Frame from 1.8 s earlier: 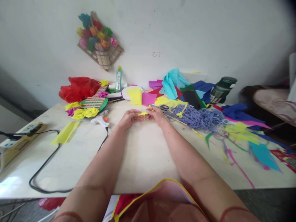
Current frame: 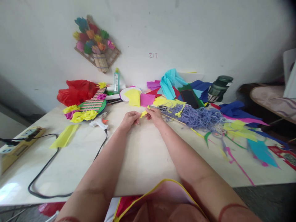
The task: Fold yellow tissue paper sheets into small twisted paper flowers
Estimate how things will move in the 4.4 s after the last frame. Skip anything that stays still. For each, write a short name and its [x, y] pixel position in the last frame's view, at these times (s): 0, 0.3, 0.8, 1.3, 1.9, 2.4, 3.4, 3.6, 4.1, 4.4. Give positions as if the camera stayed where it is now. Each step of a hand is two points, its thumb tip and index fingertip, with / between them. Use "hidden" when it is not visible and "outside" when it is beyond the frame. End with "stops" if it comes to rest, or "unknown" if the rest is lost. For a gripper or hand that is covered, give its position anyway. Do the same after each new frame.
right hand: [145, 108]/[146, 113] [152, 103]/[149, 109] [142, 111]/[145, 114] [144, 110]/[147, 115] [143, 110]/[146, 114] [143, 112]/[146, 115] [148, 106]/[149, 114] [149, 106]/[149, 113] [142, 111]/[146, 116] [143, 111]/[144, 116]

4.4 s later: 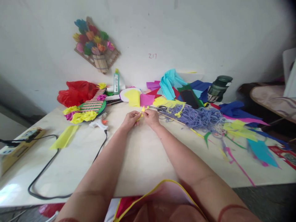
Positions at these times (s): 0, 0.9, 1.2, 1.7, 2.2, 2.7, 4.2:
left hand: [143, 114]/[141, 116] [141, 112]/[137, 120] [135, 109]/[134, 118] [140, 114]/[139, 117] [141, 115]/[140, 118] [136, 110]/[135, 113] [140, 113]/[140, 113]
right hand: [142, 112]/[144, 116] [145, 108]/[147, 114] [147, 107]/[148, 113] [142, 109]/[144, 114] [143, 109]/[145, 114] [147, 109]/[149, 113] [153, 109]/[151, 108]

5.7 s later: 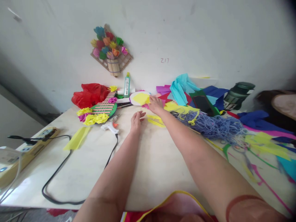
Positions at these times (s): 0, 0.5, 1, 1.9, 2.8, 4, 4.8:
yellow tissue paper sheet: [143, 99] [147, 99] [150, 112] [151, 117] [149, 113] [156, 124] [157, 126]
left hand: [139, 111]/[143, 112] [142, 112]/[142, 111] [136, 109]/[143, 109] [144, 113]/[144, 112] [140, 112]/[140, 110] [149, 117]/[147, 119] [150, 118]/[148, 119]
right hand: [149, 103]/[149, 97] [156, 95]/[152, 91] [160, 110]/[158, 106] [157, 118]/[158, 117] [175, 108]/[173, 108] [159, 114]/[164, 118] [158, 119]/[159, 119]

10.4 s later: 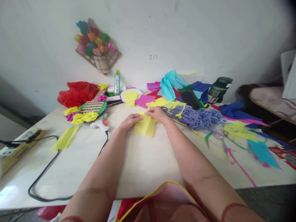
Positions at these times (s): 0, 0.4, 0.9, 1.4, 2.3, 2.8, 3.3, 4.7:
yellow tissue paper sheet: [145, 125] [145, 126] [144, 118] [144, 116] [143, 120] [143, 120] [143, 121] [144, 126]
left hand: [143, 119]/[143, 121] [143, 119]/[142, 122] [140, 114]/[138, 116] [138, 113]/[138, 115] [137, 112]/[136, 116] [140, 115]/[137, 117] [137, 112]/[137, 118] [141, 115]/[141, 120]
right hand: [145, 113]/[147, 115] [144, 114]/[148, 117] [149, 105]/[149, 110] [145, 112]/[145, 111] [144, 114]/[145, 115] [144, 113]/[145, 114] [145, 113]/[147, 115] [143, 116]/[143, 113]

